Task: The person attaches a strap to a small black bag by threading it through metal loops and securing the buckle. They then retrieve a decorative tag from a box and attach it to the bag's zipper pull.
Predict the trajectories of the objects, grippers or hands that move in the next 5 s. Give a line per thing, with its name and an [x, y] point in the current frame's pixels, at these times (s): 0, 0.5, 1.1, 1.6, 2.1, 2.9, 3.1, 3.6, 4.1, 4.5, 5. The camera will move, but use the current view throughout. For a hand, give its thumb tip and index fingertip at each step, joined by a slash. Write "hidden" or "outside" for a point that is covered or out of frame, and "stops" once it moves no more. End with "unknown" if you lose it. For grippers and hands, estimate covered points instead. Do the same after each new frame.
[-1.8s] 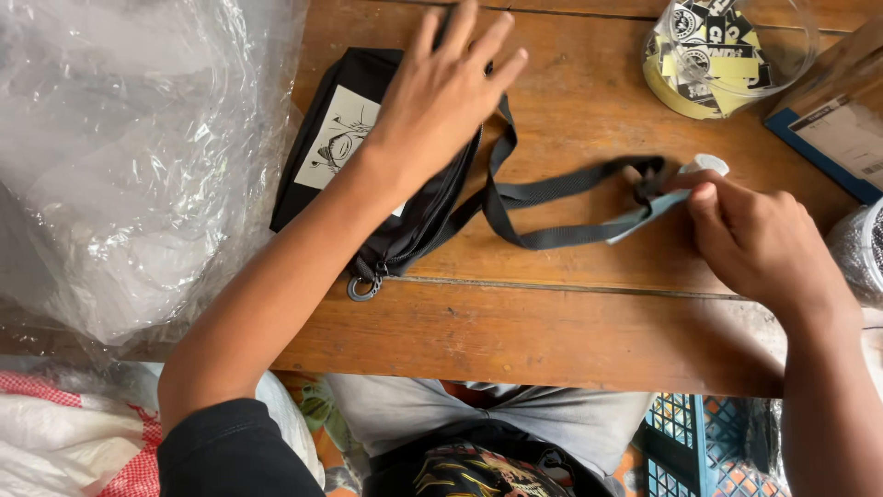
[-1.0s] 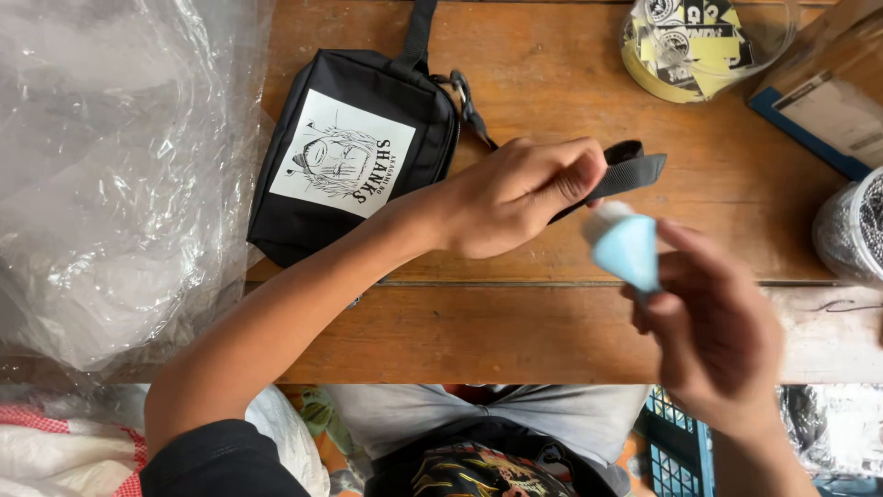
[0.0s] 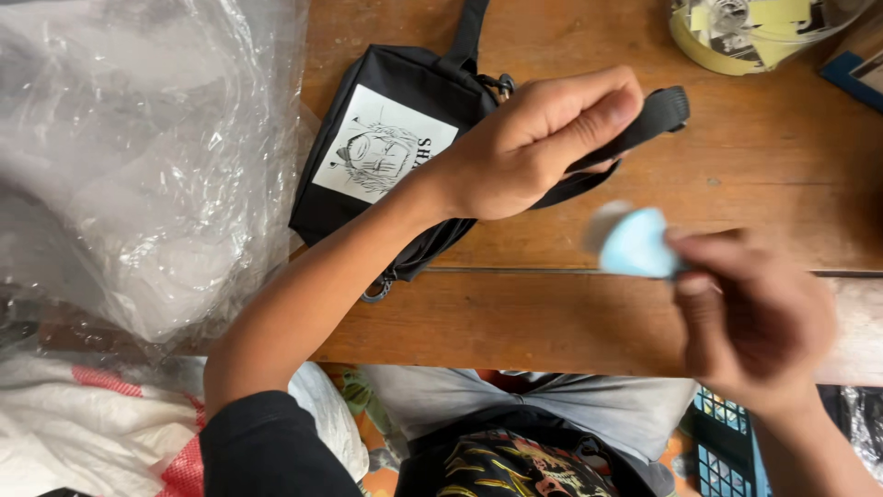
small black bag with white printed patch: [392, 152] [392, 152] [392, 152] [392, 152] [392, 152] [382, 161] [392, 159] [399, 158] [402, 148] [417, 116] [451, 115]
black shoulder strap with metal clips: [614, 141] [607, 133] [605, 135] [611, 184] [632, 184] [615, 185] [615, 185] [615, 185] [596, 171] [617, 91] [479, 189]
light blue brush: [651, 248] [634, 200] [591, 182] [604, 180] [639, 195] [754, 295] [769, 258] [774, 230] [801, 239] stops
left hand: [633, 107]/[605, 153] [590, 156]/[564, 44] [495, 214]/[485, 193] [497, 209]/[493, 197] [501, 215]/[495, 197] [518, 214]/[485, 145] [487, 211]/[446, 166] [452, 237]/[440, 183] [430, 160]/[414, 168] [433, 115]/[410, 141] [461, 128]/[443, 152]
right hand: [692, 263]/[677, 231] [658, 208]/[632, 187] [603, 198]/[590, 166] [636, 195]/[609, 150] [665, 208]/[656, 200] [761, 309]/[741, 260] [771, 268]/[764, 238] [798, 213]/[786, 210] [628, 210]/[627, 138] [676, 105]/[667, 58] [522, 175]/[524, 129]

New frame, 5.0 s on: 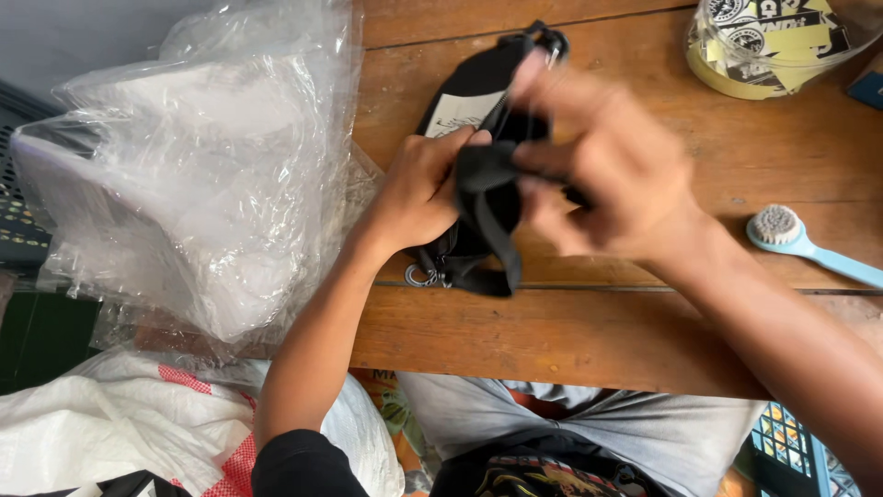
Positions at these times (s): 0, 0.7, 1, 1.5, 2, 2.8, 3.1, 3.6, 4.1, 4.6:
small black bag with white printed patch: [476, 145] [530, 180] [518, 180] [527, 181] [526, 178] [540, 182] [535, 178] [524, 184] [527, 189] [529, 194]
black shoulder strap with metal clips: [490, 200] [530, 278] [526, 292] [528, 289] [526, 247] [513, 251] hidden hidden hidden [544, 254]
left hand: [484, 155]/[469, 176] [514, 174]/[509, 217] [505, 155]/[487, 202] [518, 163]/[483, 195] [526, 174]/[492, 205] [530, 179]/[501, 212] [520, 182]/[537, 212] [535, 183]/[512, 217] [544, 194]/[515, 222] [547, 199]/[508, 222]
right hand: [529, 190]/[531, 153] [514, 193]/[528, 208] [529, 208]/[515, 198] [533, 280]/[524, 217] [526, 182]/[516, 189] [520, 223]/[560, 195] [498, 232]/[516, 194] [522, 232]/[571, 194] [522, 234]/[550, 202] [612, 169]/[618, 120]

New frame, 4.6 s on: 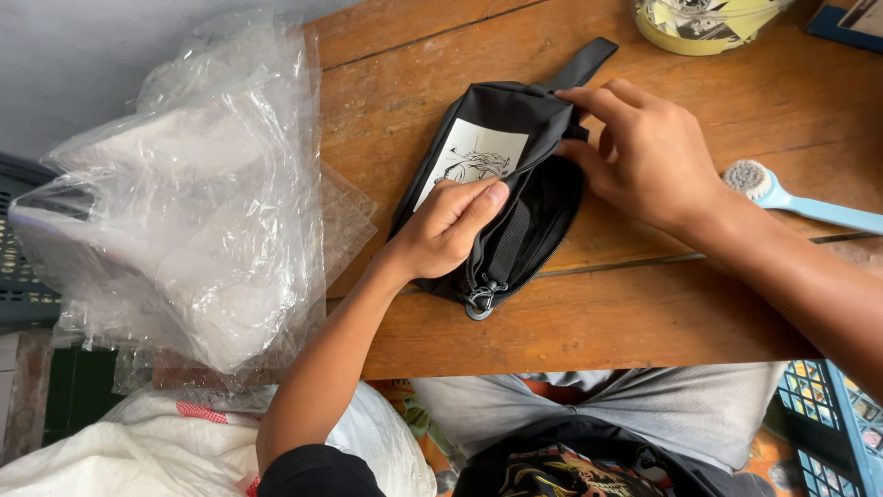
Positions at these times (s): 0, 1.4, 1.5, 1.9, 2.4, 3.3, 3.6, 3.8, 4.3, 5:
left hand: [501, 191]/[468, 219] [541, 210]/[547, 158] [543, 211]/[547, 157] [532, 210]/[550, 159] [530, 194]/[530, 171] [493, 272]/[491, 260] [497, 274]/[489, 256] [500, 276]/[487, 258] [496, 265]/[487, 252] [530, 304]/[509, 259]
right hand: [571, 148]/[567, 98] [497, 304]/[505, 293] [492, 295]/[512, 285] [475, 264]/[495, 255] [498, 306]/[504, 274] [492, 296]/[531, 287] [503, 280]/[535, 286] [501, 282]/[545, 289] [516, 290]/[522, 287] [549, 286]/[567, 258]

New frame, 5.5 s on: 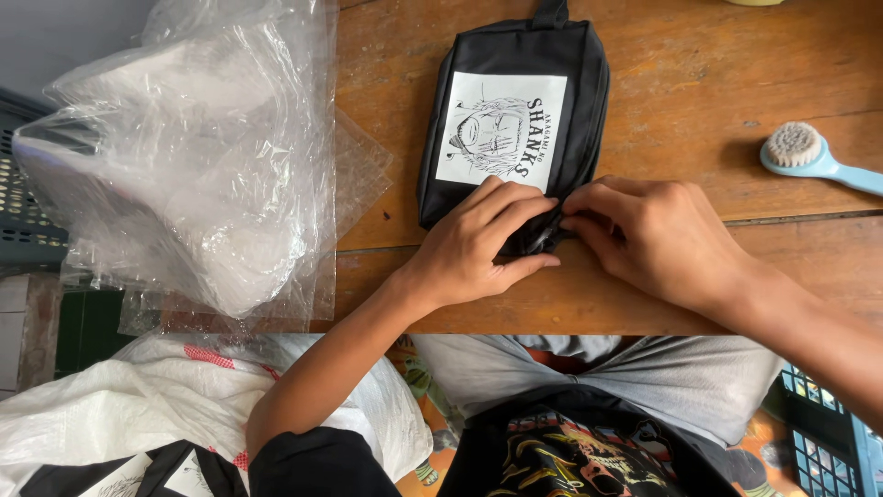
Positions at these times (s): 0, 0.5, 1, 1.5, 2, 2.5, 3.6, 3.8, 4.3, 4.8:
small black bag with white printed patch: [513, 133] [516, 125] [504, 127] [511, 131] [479, 112] stops
left hand: [560, 260]/[553, 202] [507, 245]/[540, 229] [491, 217]/[506, 169] [522, 190]/[501, 74] [805, 209]/[855, 114] outside outside outside outside outside
right hand: [580, 221]/[571, 207] [632, 143]/[586, 100] [598, 142]/[572, 114] [548, 141]/[533, 68] outside outside outside outside outside outside

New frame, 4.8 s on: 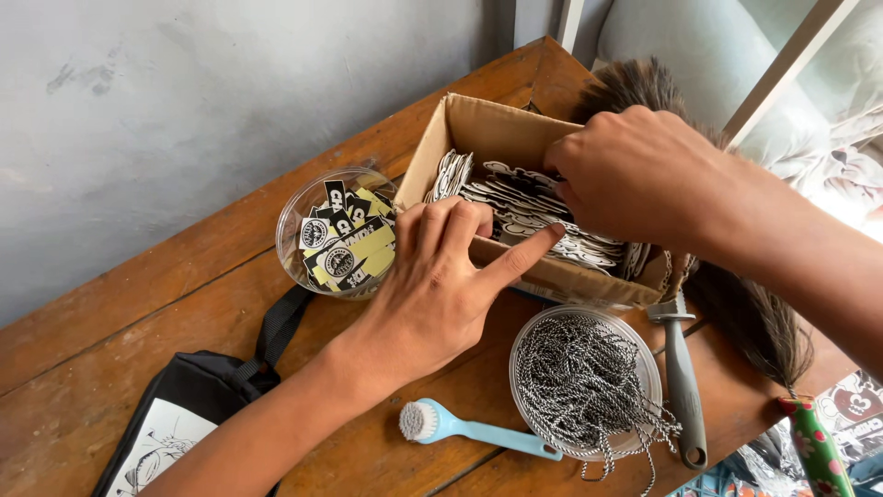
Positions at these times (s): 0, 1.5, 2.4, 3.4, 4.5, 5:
black and white string: hidden hidden hidden [271, 445] [204, 485] outside
bear-shaped paper tag: [555, 186] outside [238, 463] [233, 466] outside outside
cardboard box of tags: [541, 207] [444, 253] stops
left hand: [471, 262]/[555, 229] outside/[143, 452] [215, 485]/[219, 430] outside/[216, 441] outside/[207, 477] outside/[138, 496]
right hand: [566, 181]/[582, 179] [124, 492]/outside [241, 426]/[233, 434] [250, 436]/[250, 437] [218, 479]/[218, 480] outside

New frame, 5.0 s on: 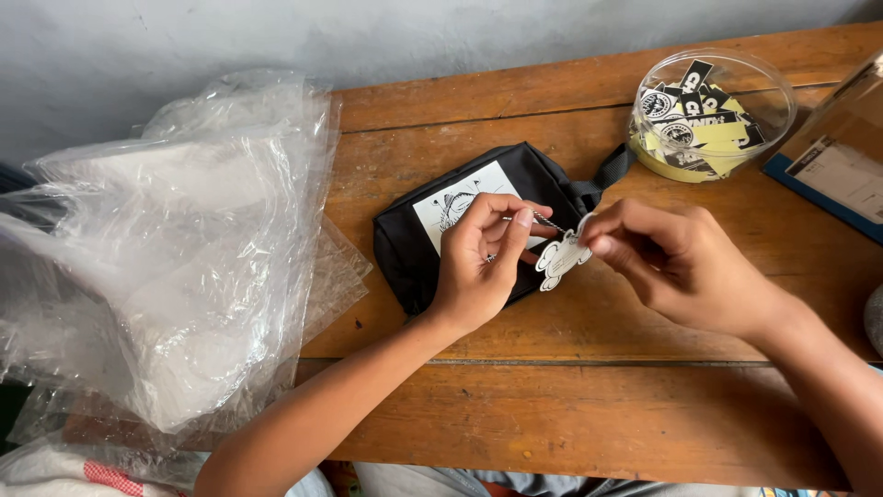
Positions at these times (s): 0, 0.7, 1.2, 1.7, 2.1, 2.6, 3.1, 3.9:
small black bag with white printed patch: [472, 224] [472, 224] [472, 224] [472, 224] [467, 226] [467, 224] [478, 228] [509, 227]
black and white string: [552, 225] [591, 245] [589, 239] [611, 259] [629, 243] [603, 241] [603, 243] [565, 301]
bear-shaped paper tag: [563, 257] [566, 260] [588, 297] [616, 283] [653, 238] hidden hidden [598, 262]
left hand: [527, 217]/[530, 218] [536, 232]/[546, 233] [555, 265]/[559, 265] [558, 261]/[564, 251] [549, 268]/[579, 226] [539, 237]/[541, 221] [476, 291]/[487, 214] [465, 318]/[468, 291]
right hand: [595, 248]/[588, 250] [616, 246]/[600, 233] [613, 241]/[609, 260] [601, 255]/[595, 257] [633, 245]/[636, 248] [599, 245]/[613, 249] [594, 255]/[606, 239] [556, 314]/[567, 304]

